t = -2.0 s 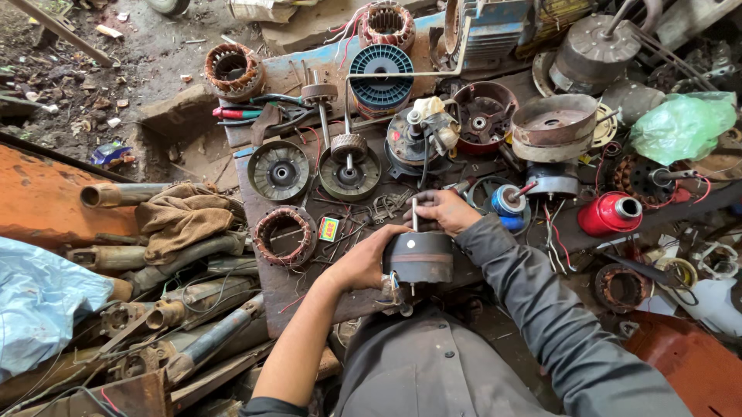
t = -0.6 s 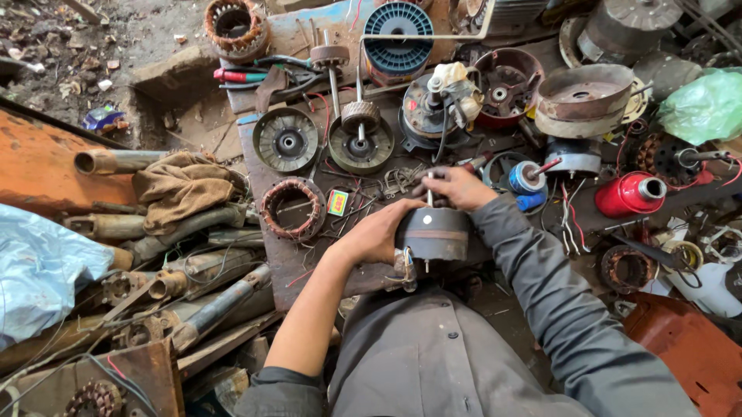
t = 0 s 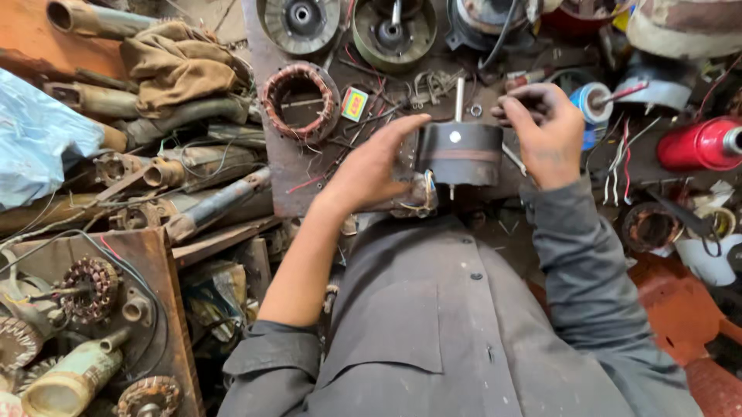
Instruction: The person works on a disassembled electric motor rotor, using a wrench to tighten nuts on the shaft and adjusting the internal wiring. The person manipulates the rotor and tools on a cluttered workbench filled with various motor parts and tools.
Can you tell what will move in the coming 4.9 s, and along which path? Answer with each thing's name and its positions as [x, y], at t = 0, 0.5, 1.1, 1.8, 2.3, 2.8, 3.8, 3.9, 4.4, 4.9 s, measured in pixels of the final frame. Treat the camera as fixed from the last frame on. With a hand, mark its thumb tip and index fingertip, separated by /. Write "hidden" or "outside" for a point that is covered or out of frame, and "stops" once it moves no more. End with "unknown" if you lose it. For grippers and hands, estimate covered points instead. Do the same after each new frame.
grey electric motor with shaft: [460, 153] [438, 154] [441, 153] [464, 142] [468, 130] [469, 122] [474, 143] [477, 149] [479, 140] [468, 131]
small steel wrench: [514, 159] [514, 159] [552, 184] [555, 169] [557, 155] [518, 130] [515, 147] [511, 156] [509, 151] [484, 156]
white capacitor on wires: [420, 195] [420, 195] [420, 195] [555, 170] [509, 189] stops
left hand: [414, 182]/[422, 113] [421, 210]/[433, 113] [408, 200]/[389, 137] [473, 176]/[439, 124] [468, 128]/[479, 90] [469, 102]/[473, 89] [478, 145]/[481, 128] [479, 151]/[483, 134] [500, 131]/[490, 96] [490, 130]/[483, 96]
right hand: [507, 100]/[510, 94] [502, 168]/[508, 154] [517, 199]/[526, 191] [544, 185]/[552, 178] [501, 183]/[511, 160] [490, 171]/[504, 146] [533, 102]/[525, 94] [526, 114]/[518, 105] [498, 160]/[500, 152] [477, 195]/[479, 185]

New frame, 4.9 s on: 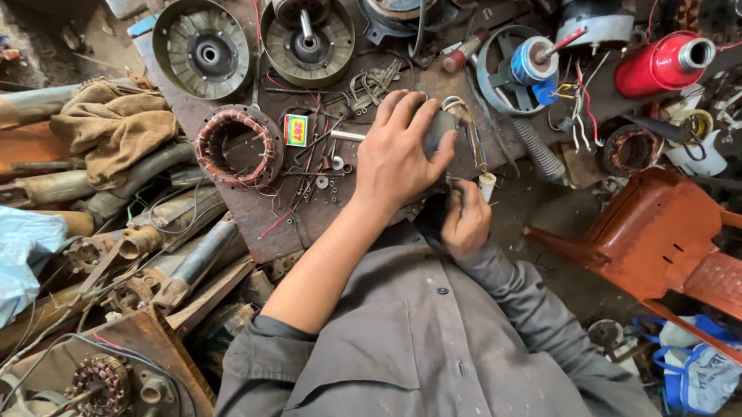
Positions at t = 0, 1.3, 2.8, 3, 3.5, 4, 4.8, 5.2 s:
grey electric motor with shaft: [429, 139] [428, 134] [424, 152] [424, 152] [423, 154] [428, 138] stops
small steel wrench: [451, 181] [448, 182] [473, 166] [473, 164] [480, 157] [495, 167] [501, 140] [503, 128]
left hand: [451, 133]/[434, 99] [452, 136]/[433, 97] [365, 146]/[363, 153] [373, 162]/[362, 143] [362, 154]/[355, 150] [351, 187]/[340, 171] [347, 180]/[357, 154] [343, 181]/[350, 169]
right hand: [456, 190]/[456, 179] [470, 210]/[474, 194] [487, 80]/[481, 75] [488, 81]/[483, 73] [517, 74]/[507, 68] [533, 106]/[531, 93] [552, 80]/[554, 67] [497, 139]/[500, 132]

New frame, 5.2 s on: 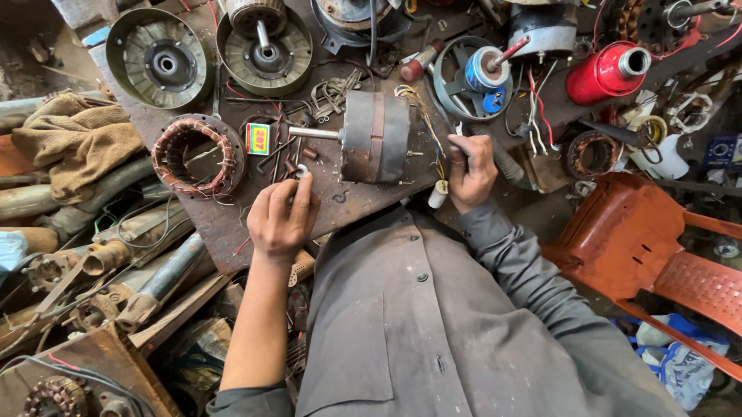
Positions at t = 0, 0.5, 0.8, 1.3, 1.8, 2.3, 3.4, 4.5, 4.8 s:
long thin bolt: [276, 169] [290, 169] [278, 171] [297, 180] [458, 184] [459, 174] [410, 226] hidden hidden
left hand: [301, 184]/[306, 173] [284, 178]/[280, 176] [263, 180]/[253, 175] [263, 200]/[252, 195] [454, 192]/[455, 171] [438, 203]/[432, 181] [402, 240]/[401, 219] [310, 196]/[297, 199] [309, 194]/[298, 200]
right hand: [453, 142]/[455, 135] [438, 151]/[432, 132] [444, 154]/[433, 136] [455, 158]/[455, 149] [476, 193]/[479, 172] [470, 174]/[474, 162] [441, 231]/[416, 217] [360, 216]/[346, 195] [344, 207]/[334, 183]

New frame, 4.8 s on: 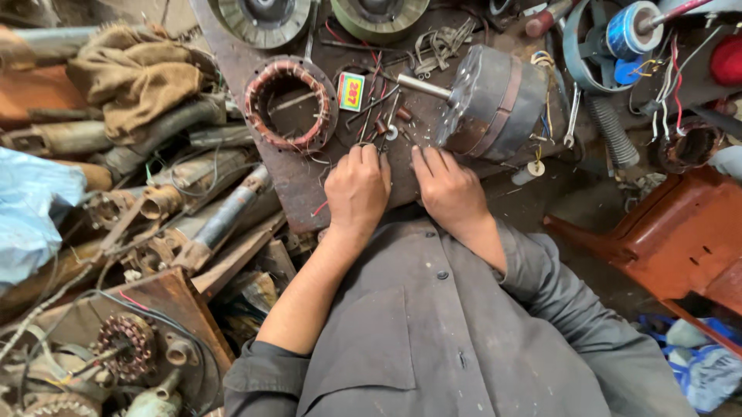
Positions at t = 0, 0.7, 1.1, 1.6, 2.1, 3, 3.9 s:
long thin bolt: hidden hidden [428, 178] [476, 169] [467, 166] [447, 161] hidden
left hand: [385, 155]/[373, 160] [436, 199]/[416, 203] [427, 171]/[434, 157] [468, 167]/[477, 148] [469, 171]/[470, 141] [404, 75]/[408, 61] [459, 89]/[461, 76]
right hand: [424, 171]/[416, 145] [424, 177]/[410, 190] [455, 201]/[438, 196] [494, 187]/[467, 170] [492, 178]/[470, 177] [496, 112]/[512, 108] [514, 132]/[523, 141]

